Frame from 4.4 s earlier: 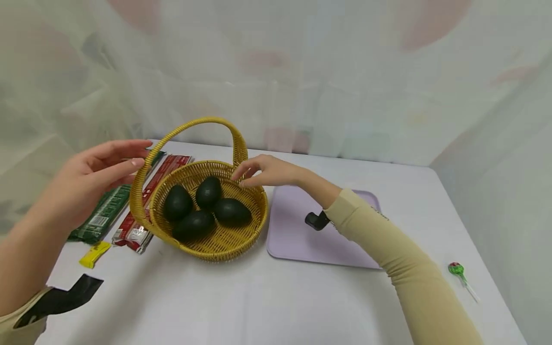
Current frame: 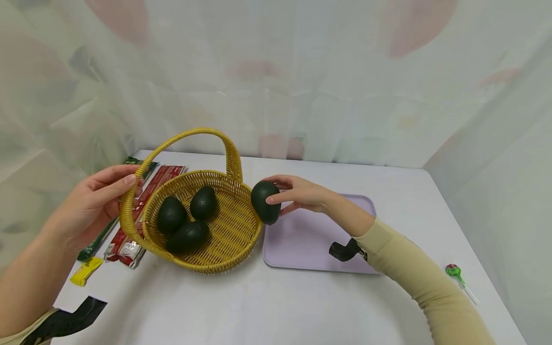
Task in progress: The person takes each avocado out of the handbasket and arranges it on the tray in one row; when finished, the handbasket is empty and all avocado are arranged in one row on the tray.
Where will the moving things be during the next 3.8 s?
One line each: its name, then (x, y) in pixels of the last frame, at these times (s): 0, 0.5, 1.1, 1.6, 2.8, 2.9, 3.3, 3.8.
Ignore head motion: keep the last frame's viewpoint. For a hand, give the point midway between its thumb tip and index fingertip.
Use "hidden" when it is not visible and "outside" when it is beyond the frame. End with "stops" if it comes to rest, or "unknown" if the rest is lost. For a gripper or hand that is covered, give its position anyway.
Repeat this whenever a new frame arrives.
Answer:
dark green avocado: (266, 201) (280, 209) (283, 214) stops
right hand: (258, 192) (275, 200) (277, 206) (276, 205) (279, 194) (279, 191) (263, 186) (230, 187)

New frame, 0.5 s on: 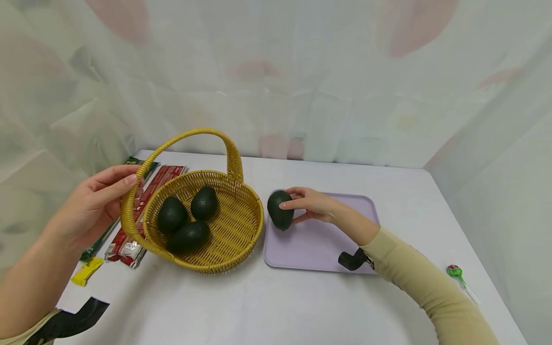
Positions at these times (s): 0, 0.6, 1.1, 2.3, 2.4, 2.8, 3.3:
right hand: (275, 201) (278, 206) (277, 205) (279, 194) (279, 191) (264, 186) (230, 188)

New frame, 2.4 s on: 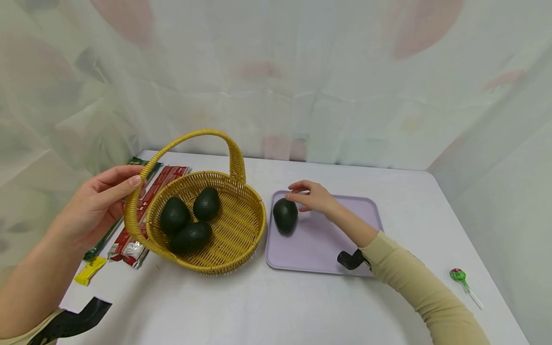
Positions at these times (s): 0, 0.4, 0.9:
right hand: (282, 193) (266, 188) (233, 189)

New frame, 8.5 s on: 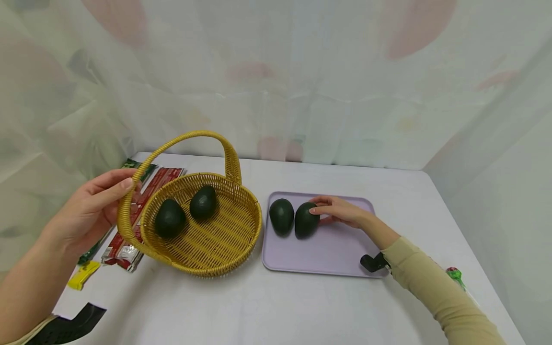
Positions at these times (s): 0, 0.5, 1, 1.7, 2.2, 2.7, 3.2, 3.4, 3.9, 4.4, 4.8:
right hand: (304, 209) (303, 206) (302, 207) (302, 208) (299, 208) (297, 209) (297, 209) (298, 208) (299, 199) (285, 188) (264, 186)

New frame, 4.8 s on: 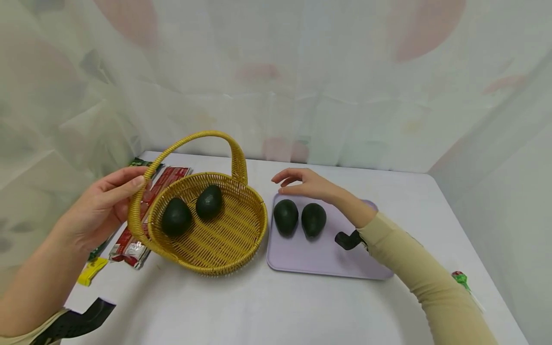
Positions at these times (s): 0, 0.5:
right hand: (270, 186) (248, 186)

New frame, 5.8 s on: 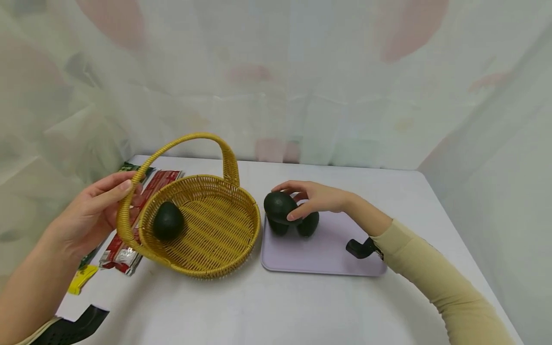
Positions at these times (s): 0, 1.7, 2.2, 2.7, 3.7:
dark green avocado: (280, 206) (333, 218) stops
right hand: (274, 206) (331, 213) stops

